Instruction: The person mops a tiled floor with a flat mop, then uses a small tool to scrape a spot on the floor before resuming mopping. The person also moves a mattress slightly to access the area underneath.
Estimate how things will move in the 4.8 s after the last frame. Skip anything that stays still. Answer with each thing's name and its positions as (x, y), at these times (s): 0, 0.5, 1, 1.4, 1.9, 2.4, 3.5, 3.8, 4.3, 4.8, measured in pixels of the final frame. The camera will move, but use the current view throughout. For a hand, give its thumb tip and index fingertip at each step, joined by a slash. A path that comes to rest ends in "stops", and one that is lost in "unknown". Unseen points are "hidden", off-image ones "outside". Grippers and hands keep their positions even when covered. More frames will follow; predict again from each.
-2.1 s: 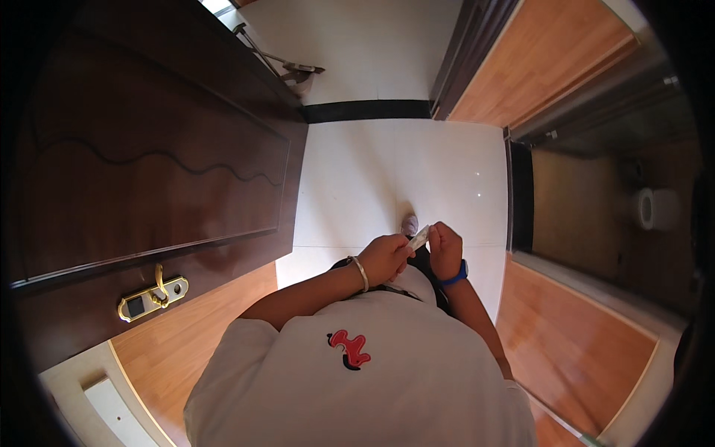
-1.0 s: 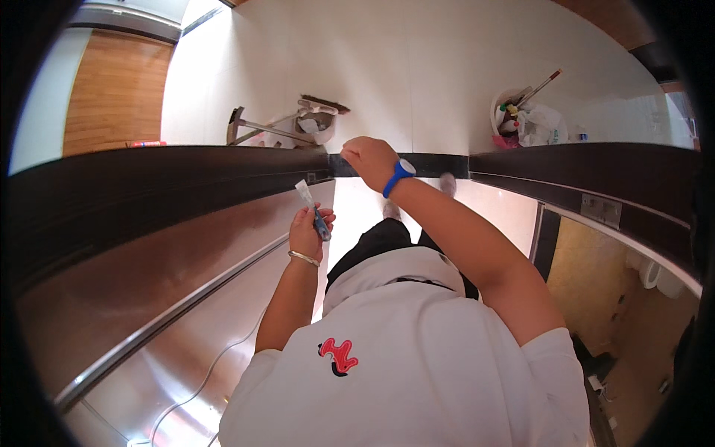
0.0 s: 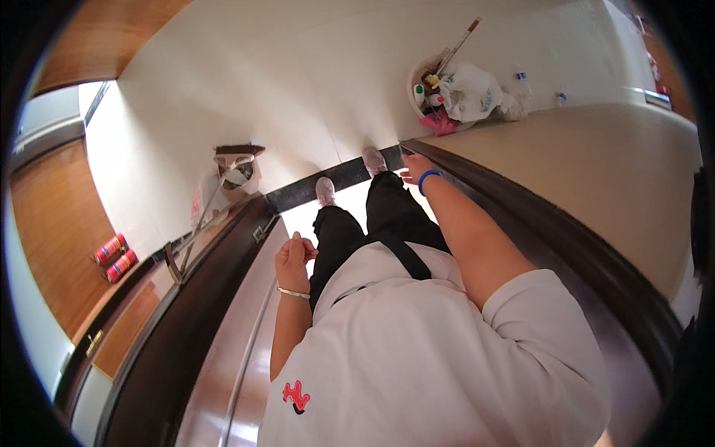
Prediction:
left hand: (296, 234)/(305, 249) (267, 197)/(260, 201) (404, 298)/(397, 296) (418, 373)/(420, 373) (446, 387)/(450, 387) (439, 399)/(443, 398) (448, 406)/(450, 406) (447, 392)/(447, 391) (461, 414)/(463, 414) (457, 407)/(457, 407)
right hand: (400, 154)/(401, 161) (376, 242)/(379, 245) (361, 317)/(361, 315) (350, 354)/(349, 351) (352, 366)/(351, 363) (358, 377)/(356, 374) (384, 408)/(383, 407) (402, 419)/(401, 418) (408, 418)/(407, 418) (421, 424)/(420, 423)

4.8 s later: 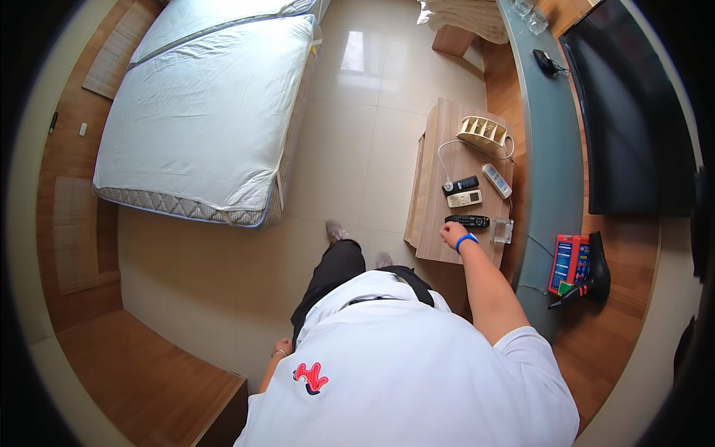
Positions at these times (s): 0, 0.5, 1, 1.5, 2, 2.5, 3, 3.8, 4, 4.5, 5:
mattress with white cover: (203, 125) (203, 125) (203, 125) (203, 125) (203, 125) (228, 115) (226, 142) (273, 131) (275, 135) (267, 134) (261, 176)
wooden bed frame: (186, 222) (186, 222) (186, 222) (186, 222) (186, 222) (186, 222) (186, 222) hidden hidden hidden (303, 102)
left hand: (292, 341)/(290, 345) (258, 163)/(251, 169) (299, 137)/(293, 141) (270, 85)/(267, 89) (305, 63)/(314, 72) (292, 91)/(302, 88) (275, 128)/(289, 129) (317, 86)/(318, 79) (321, 86)/(321, 78) (322, 103)/(323, 96) (316, 141)/(329, 148)
right hand: (440, 232)/(442, 233) (421, 181)/(423, 184) (409, 57)/(412, 60) (332, 20)/(335, 23) (318, 25)/(325, 26) (303, 28)/(314, 32) (293, 55)/(314, 59) (301, 54)/(308, 62) (301, 53)/(308, 59) (308, 69)/(315, 78) (308, 91)/(317, 98)

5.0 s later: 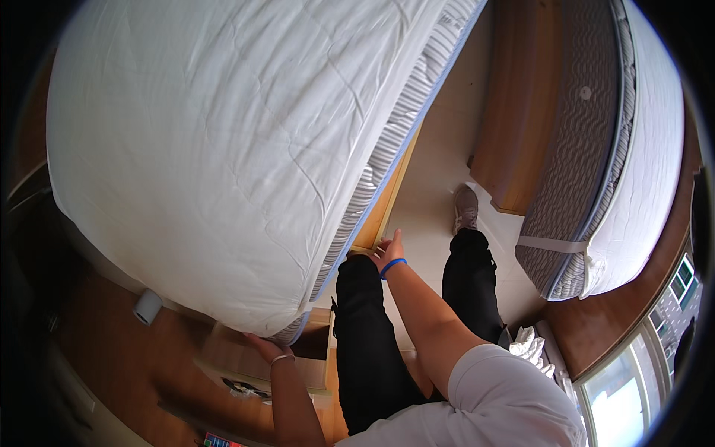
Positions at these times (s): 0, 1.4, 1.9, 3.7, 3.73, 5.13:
mattress with white cover: (229, 145) outside outside hidden hidden hidden
left hand: (245, 333)/(253, 321) (287, 240)/(289, 238) (348, 123)/(351, 129) unknown
right hand: (396, 229)/(382, 235) (580, 186)/(577, 184) (614, 32)/(611, 30) unknown

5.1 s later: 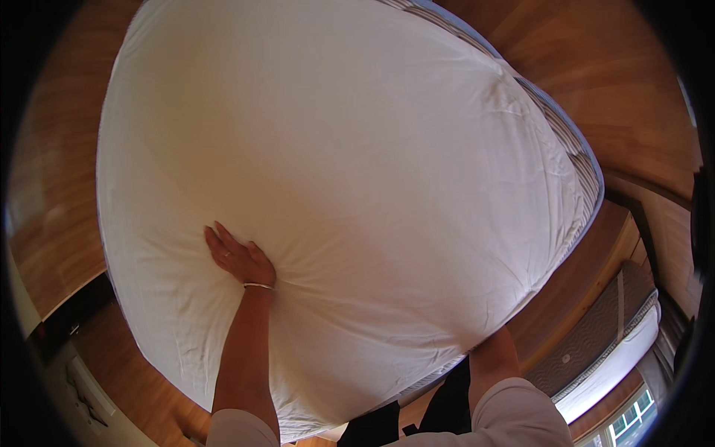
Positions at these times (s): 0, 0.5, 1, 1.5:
mattress with white cover: (330, 218) (361, 251) (367, 279) (319, 342)
wooden bed frame: hidden hidden (465, 344) (492, 293)
left hand: (251, 238)/(218, 224) (256, 249)/(228, 236) (330, 308)/(309, 295) (437, 397)/(421, 377)
right hand: (508, 263)/(493, 265) (500, 256)/(484, 259) (489, 257)/(474, 260) (508, 381)/(510, 377)

